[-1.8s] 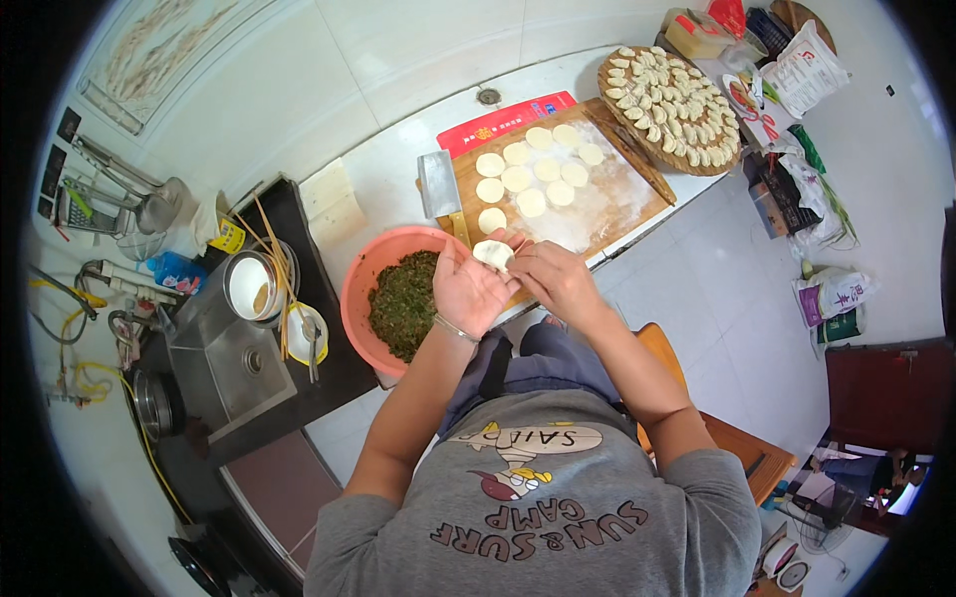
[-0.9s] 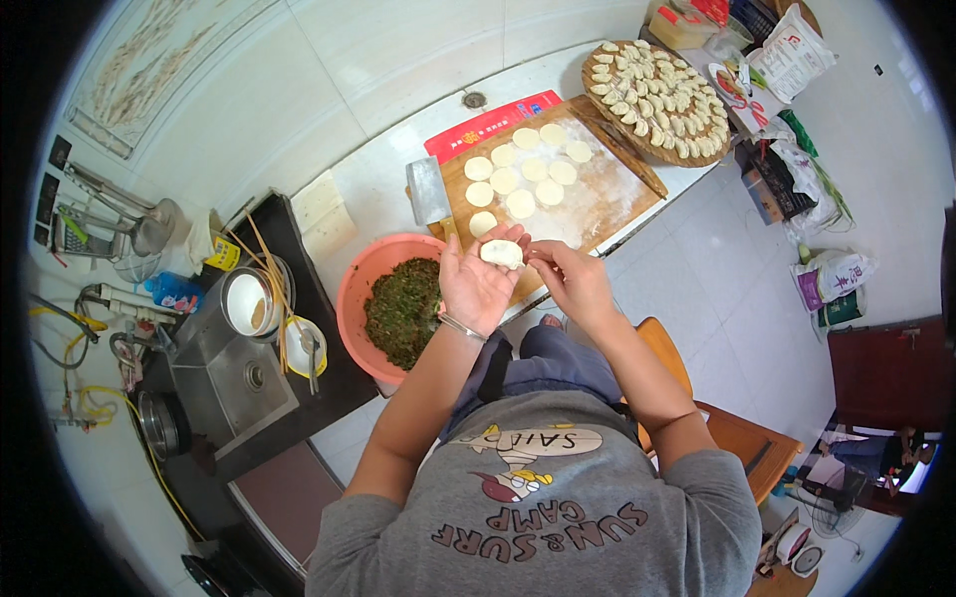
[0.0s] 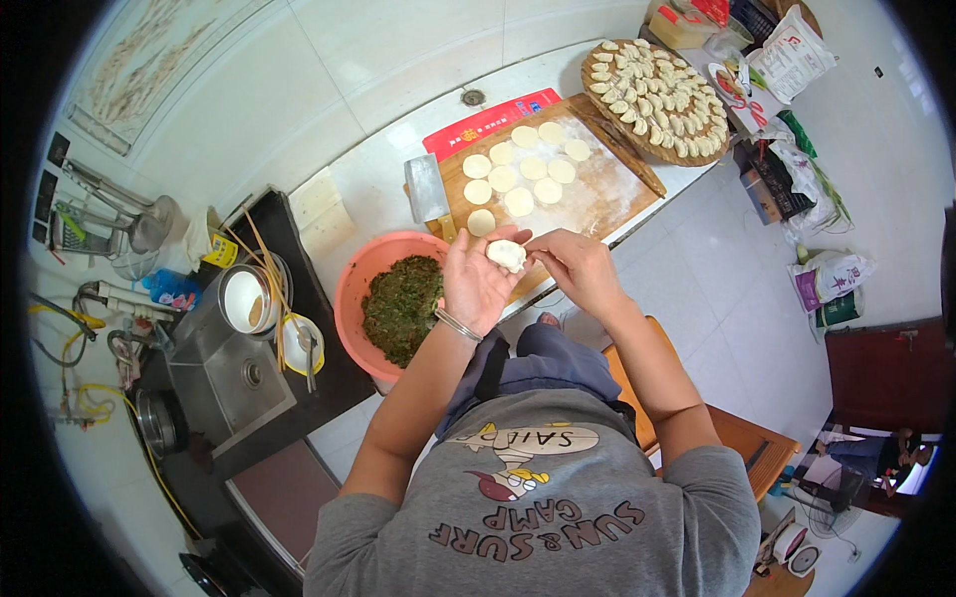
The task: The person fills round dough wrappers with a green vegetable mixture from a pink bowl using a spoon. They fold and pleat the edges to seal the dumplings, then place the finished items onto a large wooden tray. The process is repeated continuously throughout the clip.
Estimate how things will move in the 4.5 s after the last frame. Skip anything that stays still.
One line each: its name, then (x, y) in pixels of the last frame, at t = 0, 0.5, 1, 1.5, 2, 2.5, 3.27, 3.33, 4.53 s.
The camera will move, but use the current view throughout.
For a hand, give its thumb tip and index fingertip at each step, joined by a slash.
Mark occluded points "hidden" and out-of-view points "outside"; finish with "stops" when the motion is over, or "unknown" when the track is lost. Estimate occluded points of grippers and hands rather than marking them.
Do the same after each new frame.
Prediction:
pleated dumpling: (506, 255) (514, 254) (517, 259) (523, 257) (585, 242) (625, 224) (615, 240) (612, 241) (659, 180)
left hand: (462, 229)/(512, 229) (475, 233)/(518, 230) (479, 230)/(525, 232) (490, 228)/(531, 232) (569, 204)/(599, 219) (608, 188)/(634, 216) (608, 193)/(631, 240) (607, 193)/(631, 242) (639, 154)/(665, 164)
right hand: (540, 257)/(537, 247) (532, 260)/(533, 250) (547, 258)/(536, 250) (548, 256)/(544, 244) (600, 234)/(602, 228) (644, 219)/(643, 214) (641, 228)/(638, 220) (638, 231)/(637, 223) (673, 186)/(675, 181)

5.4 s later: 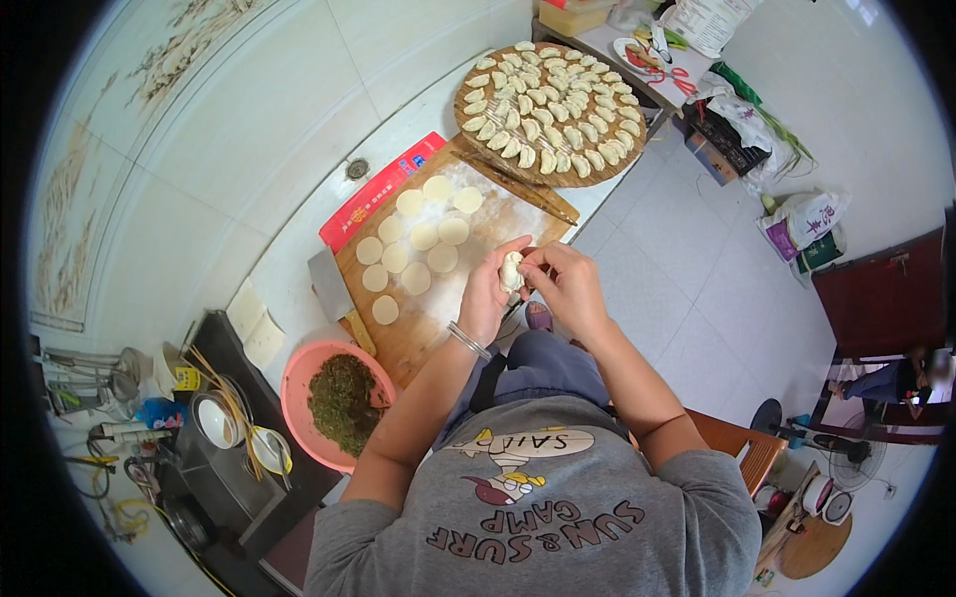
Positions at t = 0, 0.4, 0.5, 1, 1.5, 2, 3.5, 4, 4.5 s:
pleated dumpling: (511, 272) (504, 268) (503, 268) (505, 265) (563, 204) (600, 164) (590, 130) stops
left hand: (484, 247)/(528, 241) (467, 241)/(522, 236) (467, 241)/(520, 236) (477, 242)/(520, 239) (524, 185)/(565, 188) (583, 149)/(592, 155) (554, 152)/(542, 136) (532, 147)/(520, 129) (552, 153)/(539, 135)
right hand: (527, 269)/(527, 265) (528, 259)/(527, 250) (521, 260)/(521, 251) (502, 270)/(518, 258) (560, 214)/(560, 202) (595, 165)/(588, 163) (585, 140)/(587, 134) stops

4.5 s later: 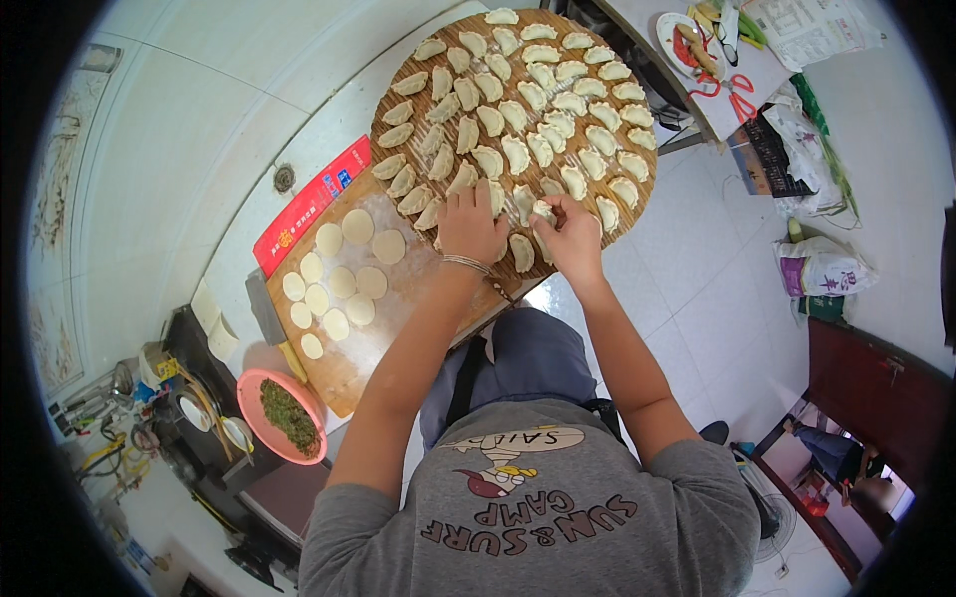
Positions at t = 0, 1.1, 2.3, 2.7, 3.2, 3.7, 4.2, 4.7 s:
pleated dumpling: (544, 210) (523, 197) (526, 199) (526, 199) (526, 199) hidden hidden hidden
round dough wrapper: (358, 309) (358, 309) (358, 309) (358, 309) (357, 300) (309, 372) (278, 437) (275, 442)
left hand: (497, 211)/(484, 183) (514, 224)/(500, 193) (487, 230)/(465, 209) (358, 312)/(343, 305) (351, 305)/(341, 301) (297, 384)/(292, 368) (269, 448)/(265, 432) (265, 451)/(263, 437)
right hand: (535, 220)/(548, 206) (528, 203)/(533, 192) (540, 200)/(547, 186) (461, 247)/(460, 232) (407, 367)/(407, 356) (372, 395)/(373, 387) (320, 436)/(321, 431) (317, 418)/(321, 414)

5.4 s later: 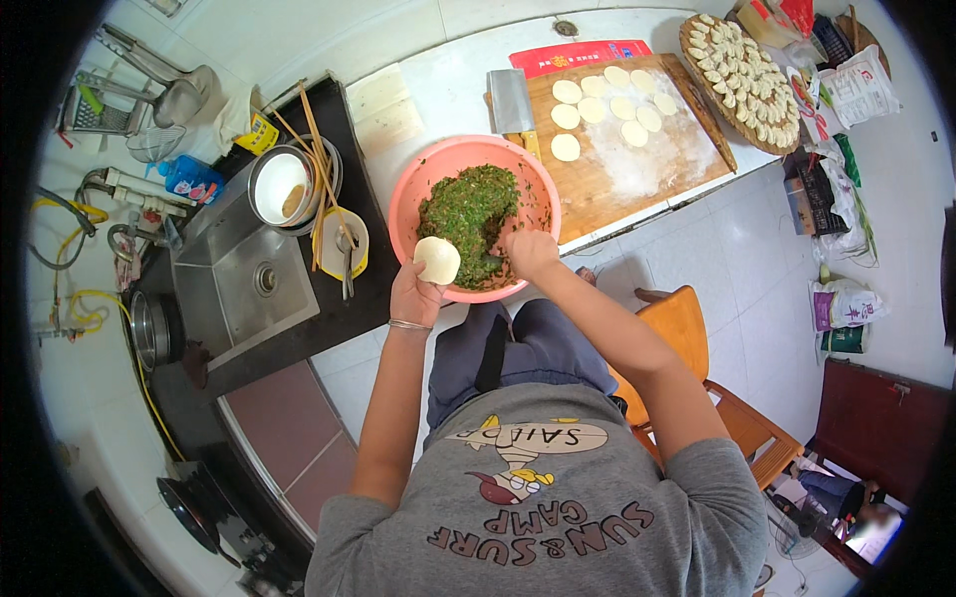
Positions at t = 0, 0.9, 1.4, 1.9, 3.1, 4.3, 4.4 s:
round dough wrapper: (436, 260) (428, 247) (480, 242) (494, 241) (489, 242) (443, 243) (443, 243)
metal spoon: (496, 251) (501, 245) (510, 225) (526, 234) (519, 236) (497, 256) (497, 255)
left hand: (421, 262)/(427, 243) (407, 246)/(416, 231) (442, 219)/(482, 214) (454, 216)/(500, 213) (454, 214)/(499, 216) (410, 226)/(441, 217) (410, 226)/(440, 217)
right hand: (516, 254)/(517, 253) (532, 252)/(531, 249) (553, 235)/(551, 233) (555, 242)/(548, 234) (553, 242)/(548, 235) (517, 266)/(517, 264) (518, 264)/(518, 262)

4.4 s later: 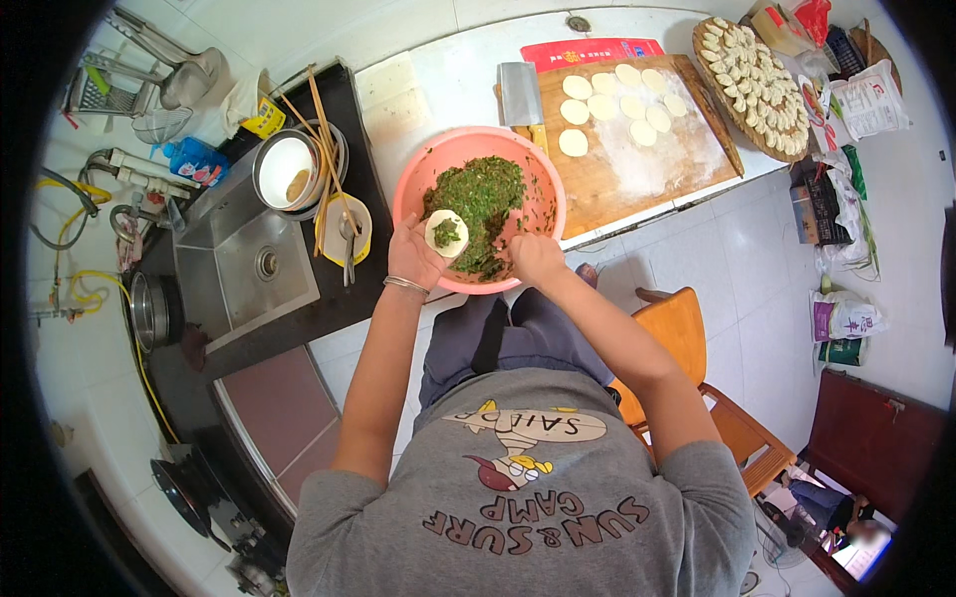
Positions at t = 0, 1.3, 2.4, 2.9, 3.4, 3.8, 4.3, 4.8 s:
round dough wrapper: (447, 233) (458, 223) (481, 228) (482, 224) (480, 227) (477, 226) (457, 220) (466, 221)
metal spoon: (500, 248) (528, 205) (515, 227) (511, 219) (515, 227) (514, 216) (521, 229) (509, 239)
left hand: (414, 215)/(445, 207) (425, 203)/(460, 199) (448, 199)/(491, 201) (448, 196)/(492, 200) (446, 200)/(491, 204) (442, 199)/(487, 199) (422, 200)/(458, 192) (432, 199)/(469, 196)
right hand: (521, 258)/(521, 256) (557, 220)/(552, 220) (547, 235)/(538, 229) (545, 227)/(538, 220) (548, 231)/(543, 226) (548, 230)/(545, 226) (548, 237)/(545, 232) (522, 247)/(523, 247)

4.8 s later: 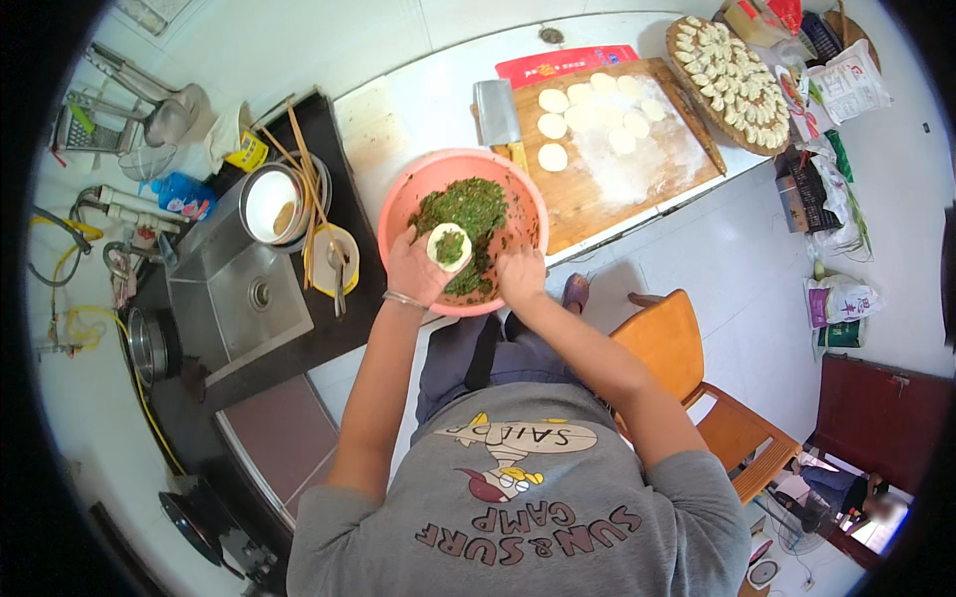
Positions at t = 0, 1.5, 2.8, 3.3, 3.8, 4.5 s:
round dough wrapper: (450, 248) (441, 251) (565, 240) (587, 227) (596, 221) (607, 207)
metal spoon: (494, 261) (505, 228) hidden hidden hidden hidden
left hand: (415, 229)/(450, 223) (410, 233)/(441, 225) (538, 210)/(569, 216) (574, 197)/(588, 202) (579, 194)/(594, 200) (570, 182)/(602, 190)
right hand: (508, 268)/(509, 268) (539, 245)/(537, 242) (581, 263)/(580, 257) (607, 231)/(605, 222) (615, 217)/(614, 207) (624, 218)/(632, 209)

